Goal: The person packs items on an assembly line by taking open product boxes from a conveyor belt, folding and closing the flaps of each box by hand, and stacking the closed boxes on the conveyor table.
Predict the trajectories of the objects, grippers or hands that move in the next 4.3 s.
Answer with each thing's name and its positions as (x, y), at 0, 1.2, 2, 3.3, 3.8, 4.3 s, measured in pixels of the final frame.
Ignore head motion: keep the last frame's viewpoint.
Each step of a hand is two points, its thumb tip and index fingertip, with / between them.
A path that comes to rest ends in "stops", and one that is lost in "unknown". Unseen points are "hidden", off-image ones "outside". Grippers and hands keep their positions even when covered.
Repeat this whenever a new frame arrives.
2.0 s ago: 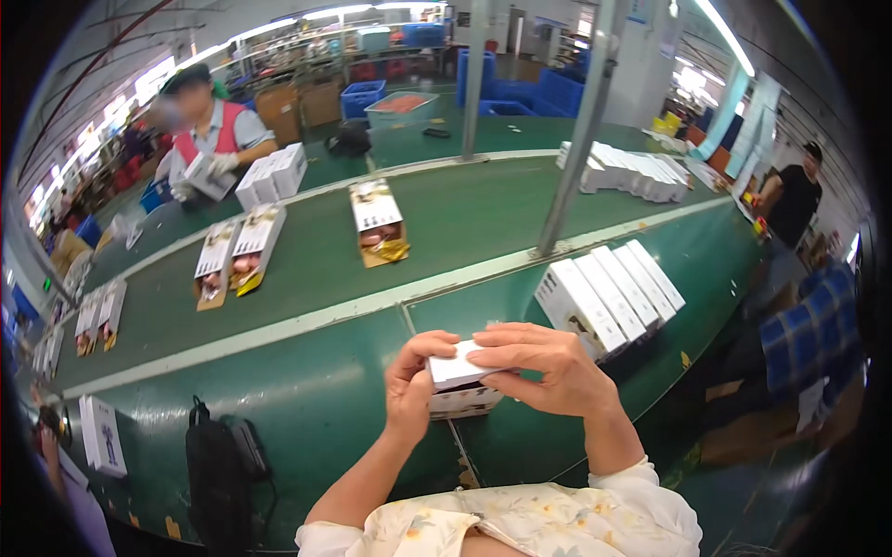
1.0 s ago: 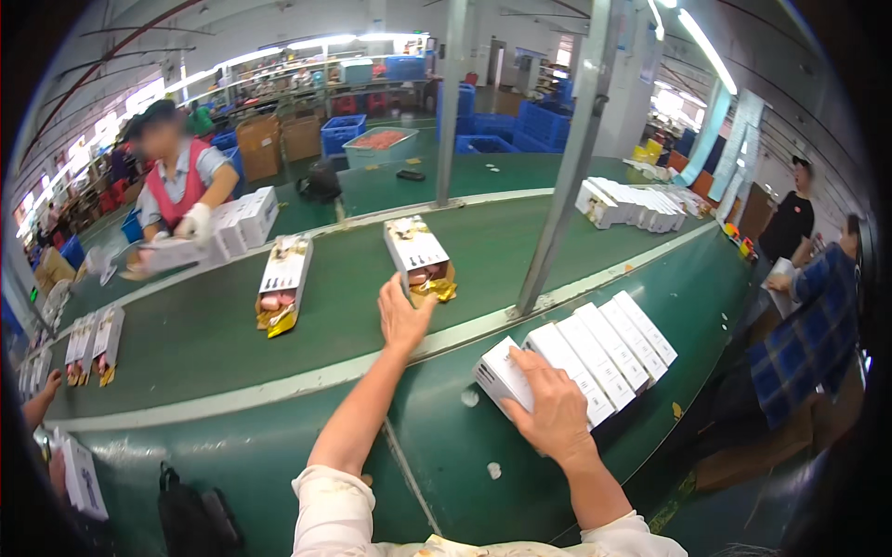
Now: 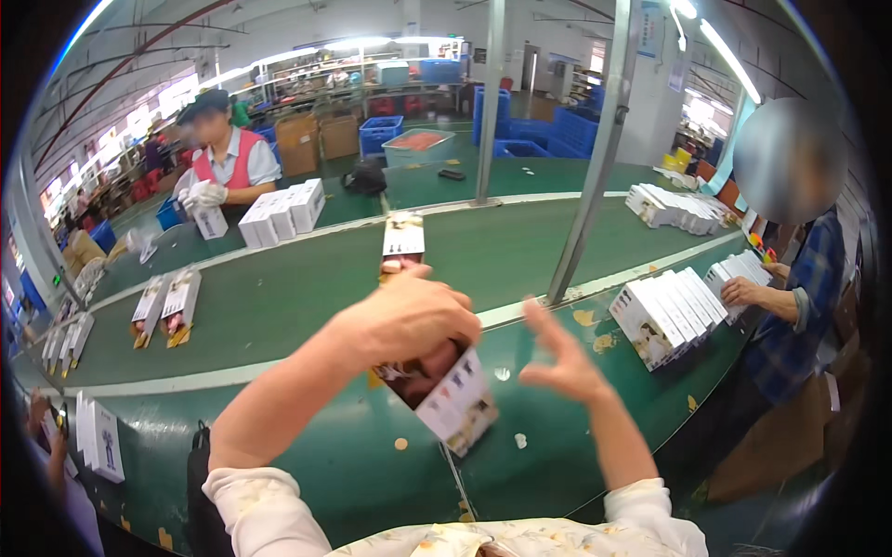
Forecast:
white printed product box: (439, 390) (485, 426) (481, 435) (453, 440) (450, 447) (444, 442)
left hand: (445, 338)/(462, 342) (426, 408)/(450, 374) (464, 418)/(472, 414) (456, 457)/(449, 432) (460, 473)/(450, 437) (448, 464)/(430, 421)
right hand: (518, 373)/(533, 307) (524, 388)/(490, 365) (506, 446)/(491, 418) (476, 460)/(457, 437) (474, 461)/(452, 448) (462, 458)/(441, 445)

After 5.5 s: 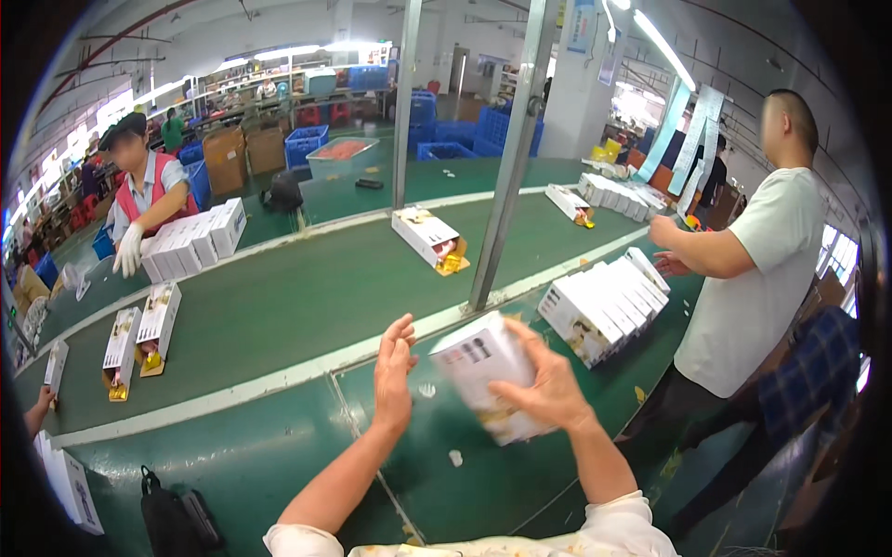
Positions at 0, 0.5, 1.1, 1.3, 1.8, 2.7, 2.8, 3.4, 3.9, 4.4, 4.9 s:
white printed product box: (495, 376) (553, 340) stops
white printed product box: (429, 240) (429, 240) (533, 219) (550, 252) (355, 449) (302, 462) (303, 459) (296, 452) (296, 470) (285, 470) (277, 471)
left hand: (409, 349)/(408, 329) (422, 389)/(422, 376) (420, 385)/(422, 372) (426, 380)/(429, 367) (371, 455)/(353, 383) (297, 436)/(303, 410) (291, 434)/(299, 407) (257, 453)/(268, 410) (282, 438)/(284, 434) (296, 459)/(286, 439) (300, 470)/(288, 447)
right hand: (497, 388)/(510, 324) (477, 249)/(482, 243) (556, 209)/(554, 204) (597, 233)/(594, 223) (433, 431)/(417, 427) (367, 415)/(334, 402) (365, 415)/(332, 403) (359, 411)/(328, 401) (329, 467)/(295, 453) (323, 479)/(286, 448) (316, 479)/(287, 452)

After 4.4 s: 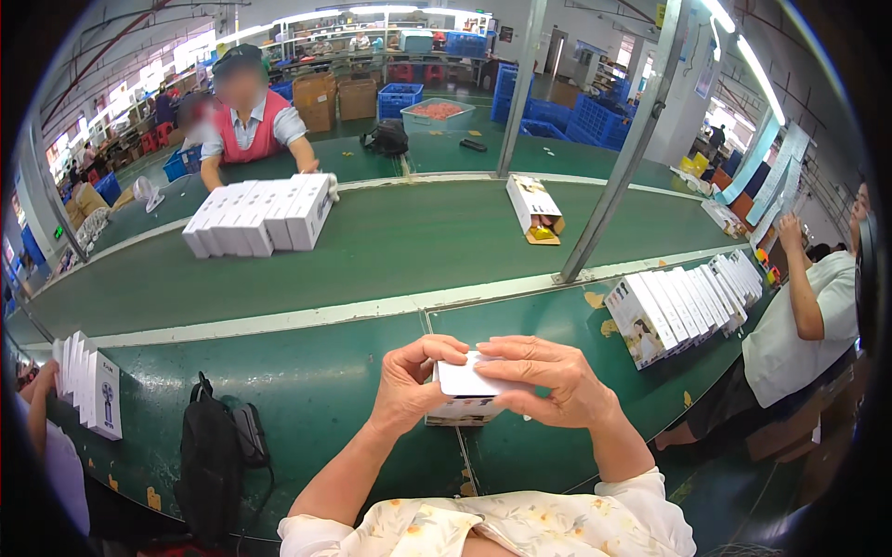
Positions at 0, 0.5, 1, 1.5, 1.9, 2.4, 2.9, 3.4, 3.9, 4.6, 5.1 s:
white printed product box: (470, 389) (465, 389) (455, 389) (427, 398) (369, 413) (292, 438) (232, 442) (210, 457) (235, 435) (375, 442) hidden
left hand: (461, 382)/(461, 362) (461, 394)/(459, 369) (458, 406)/(455, 360) (435, 409)/(419, 355) (383, 422)/(357, 377) (298, 450)/(288, 440) (244, 453)/(234, 443) (193, 430)/(183, 428) (190, 423)/(190, 393) (168, 437)/(166, 422) (119, 458)/(115, 440)
right hand: (496, 400)/(480, 366) (493, 399)/(476, 370) (487, 397)/(470, 378) (458, 404)/(437, 385) (394, 429)/(375, 403) (352, 461)/(360, 446) (280, 467)/(271, 458) (240, 490)/(254, 427) (253, 467)/(280, 418) (373, 457)/(406, 425) (162, 503)/(154, 475)

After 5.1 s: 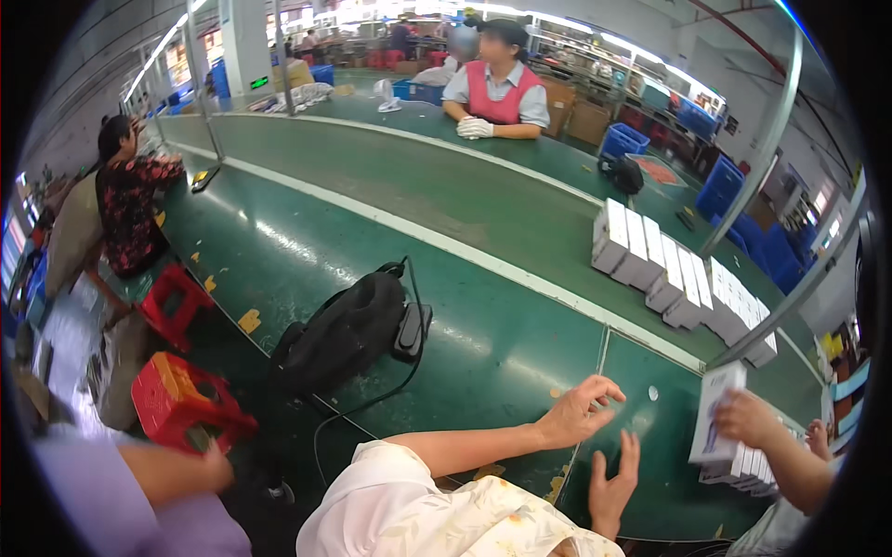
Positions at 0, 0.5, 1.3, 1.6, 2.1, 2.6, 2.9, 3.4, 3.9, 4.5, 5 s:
left hand: (608, 413)/(620, 397) (546, 391)/(557, 378) (533, 416)/(542, 412) (531, 415)/(541, 411) (537, 404)/(548, 398) (537, 404)/(544, 398) (524, 395)/(529, 384) (541, 411)/(547, 402) (531, 413)/(539, 405) (540, 365)/(550, 350) (430, 318)/(424, 294)
right hand: (602, 458)/(627, 433) (567, 471)/(587, 454) (592, 500)/(600, 481) (592, 501)/(600, 482) (593, 494)/(598, 479) (585, 487)/(588, 479) (583, 486)/(582, 476) (588, 495)/(588, 484) (590, 497)/(587, 486) (603, 500)/(600, 491) (588, 498)/(590, 489)

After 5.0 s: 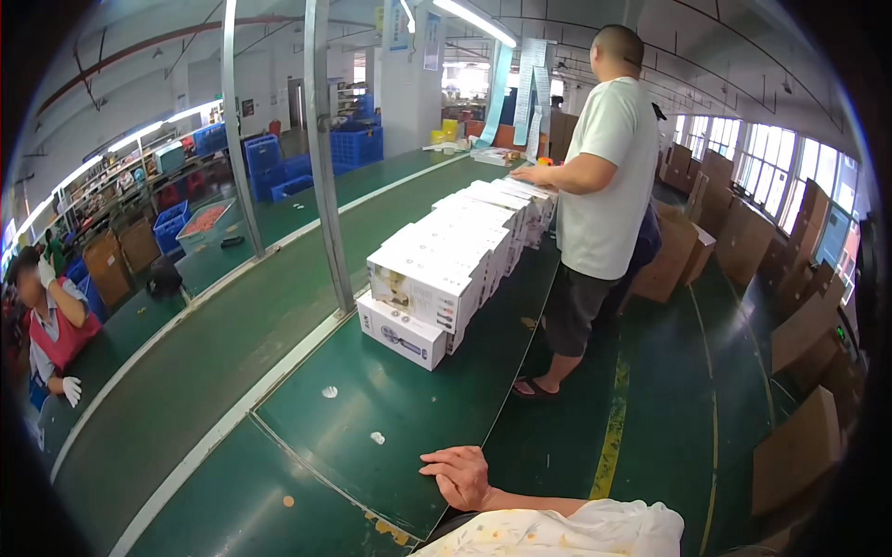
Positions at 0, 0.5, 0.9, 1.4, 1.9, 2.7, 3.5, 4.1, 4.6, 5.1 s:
left hand: outside outside (220, 556)/outside (222, 553)/outside (222, 537)/(193, 530) (367, 496)/(363, 480) (348, 489)/(350, 483) (337, 483)/(350, 498) (340, 480)/(343, 477) (341, 481)/(345, 479)
right hand: (441, 472)/(430, 470) (434, 473)/(423, 470) (435, 473)/(424, 471) (435, 471)/(424, 470) (439, 472)/(426, 471) (420, 475)/(416, 469) (363, 483)/(367, 478) (371, 478)/(376, 473) stops

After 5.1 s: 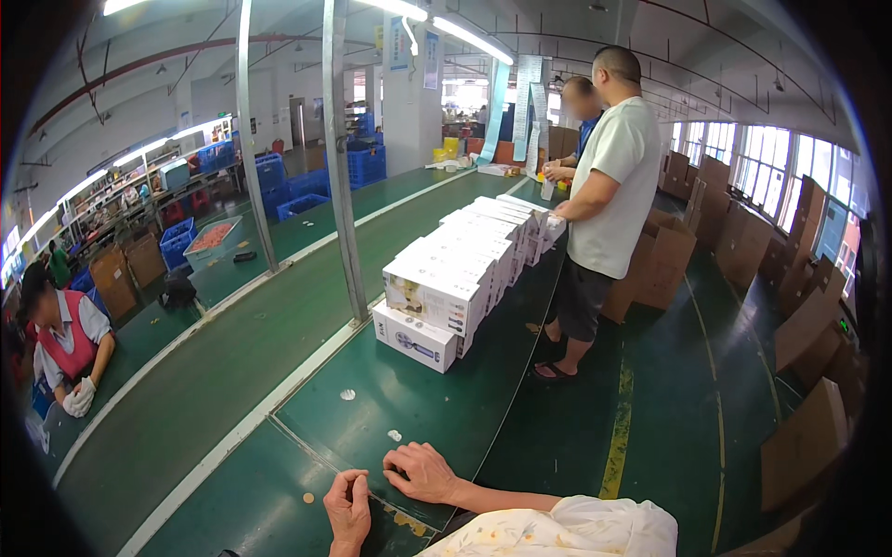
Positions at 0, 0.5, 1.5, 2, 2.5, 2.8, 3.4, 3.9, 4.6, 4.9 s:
left hand: (362, 477)/(365, 476) (364, 479)/(367, 474) (363, 479)/(366, 473) (362, 479)/(365, 473) (363, 480)/(365, 473) (364, 480)/(365, 474) (365, 481)/(367, 474) (366, 480)/(367, 474) (383, 467)/(383, 463) (376, 473)/(376, 468)
right hand: (389, 474)/(394, 467) (388, 473)/(393, 468) (389, 476)/(392, 469) (387, 475)/(391, 469) (387, 476)/(391, 469) (387, 476)/(392, 469) (389, 476)/(392, 469) (387, 475)/(393, 470) (403, 463)/(406, 460) (397, 454)/(393, 445)

